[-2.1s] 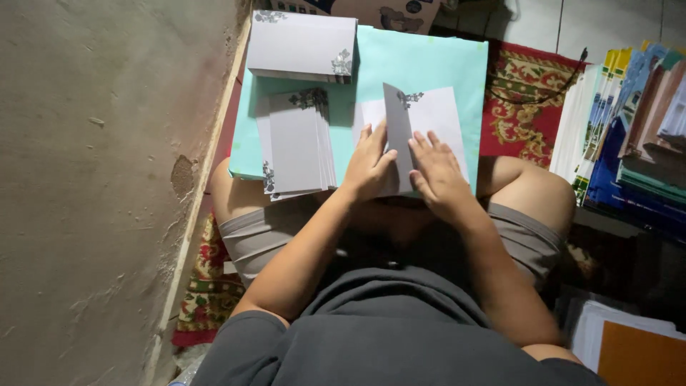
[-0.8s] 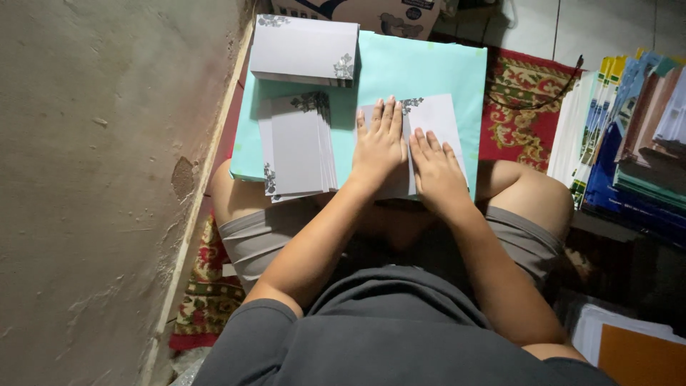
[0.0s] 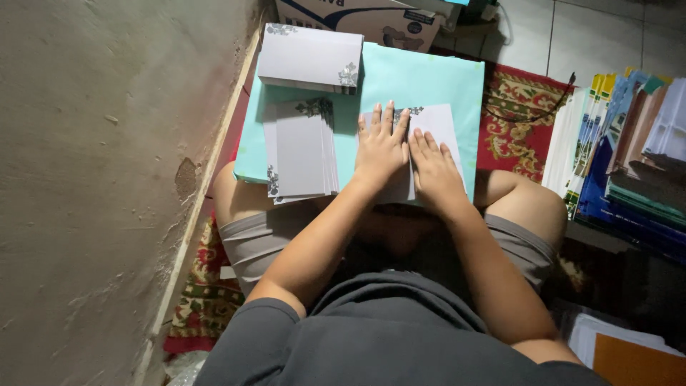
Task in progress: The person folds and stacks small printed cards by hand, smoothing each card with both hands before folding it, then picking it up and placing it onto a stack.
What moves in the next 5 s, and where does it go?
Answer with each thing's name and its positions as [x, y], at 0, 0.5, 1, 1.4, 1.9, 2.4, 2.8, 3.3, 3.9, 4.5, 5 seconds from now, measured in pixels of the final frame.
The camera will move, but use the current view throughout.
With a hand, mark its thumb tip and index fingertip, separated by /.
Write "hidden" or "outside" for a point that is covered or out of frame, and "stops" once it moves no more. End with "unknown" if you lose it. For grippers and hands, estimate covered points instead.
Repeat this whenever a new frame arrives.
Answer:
left hand: [404, 143]/[408, 112] [403, 144]/[404, 112] [399, 139]/[396, 109] [401, 146]/[404, 113] [412, 148]/[415, 122] [409, 141]/[407, 112] [399, 146]/[393, 114] [397, 144]/[392, 113] [402, 151]/[406, 117] [400, 144]/[403, 112] [397, 140]/[393, 109]
right hand: [418, 171]/[410, 136] [419, 186]/[412, 154] [416, 183]/[406, 151] [412, 146]/[407, 115] [416, 190]/[416, 158] [419, 188]/[415, 154] [417, 172]/[411, 140] [408, 145]/[394, 114] [413, 170]/[407, 134] [409, 155]/[404, 120] [413, 166]/[408, 131]

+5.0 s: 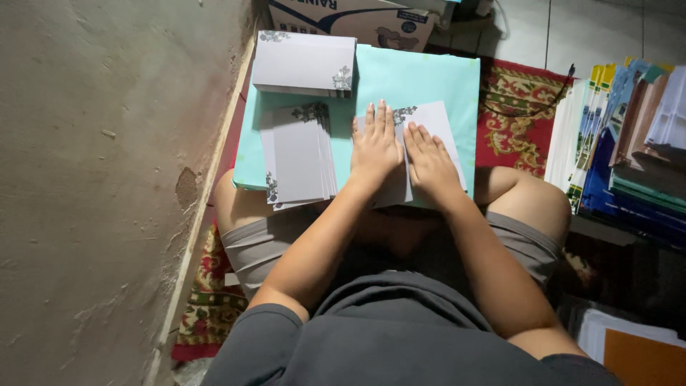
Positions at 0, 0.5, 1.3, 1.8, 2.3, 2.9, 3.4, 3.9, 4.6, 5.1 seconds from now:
pale floral printed card: [378, 158] [379, 158] [380, 159] [379, 158] [380, 157] [389, 164] [375, 181] [299, 163] [294, 158] [294, 158]
left hand: [395, 139]/[390, 108] [396, 141]/[390, 108] [399, 142]/[399, 110] [395, 139]/[390, 108] [395, 137]/[389, 108] [406, 158]/[417, 141] [396, 213]/[411, 197] [334, 202]/[325, 179] [416, 169]/[409, 135] [420, 173]/[407, 134]
right hand: [412, 164]/[405, 130] [416, 182]/[404, 149] [413, 164]/[405, 132] [415, 171]/[405, 137] [408, 148]/[400, 114] [425, 163]/[415, 150] [430, 165]/[418, 154] [429, 167]/[419, 155] [424, 167]/[417, 154] [439, 173]/[448, 150]

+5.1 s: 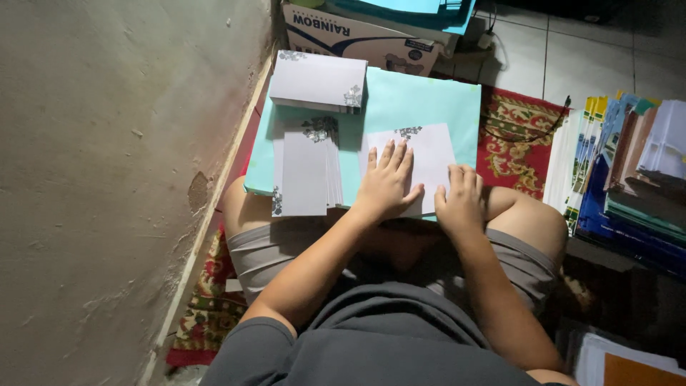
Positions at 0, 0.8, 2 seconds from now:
right hand: [440, 189]/[449, 168] [452, 179]/[457, 173] [451, 180]/[446, 158]

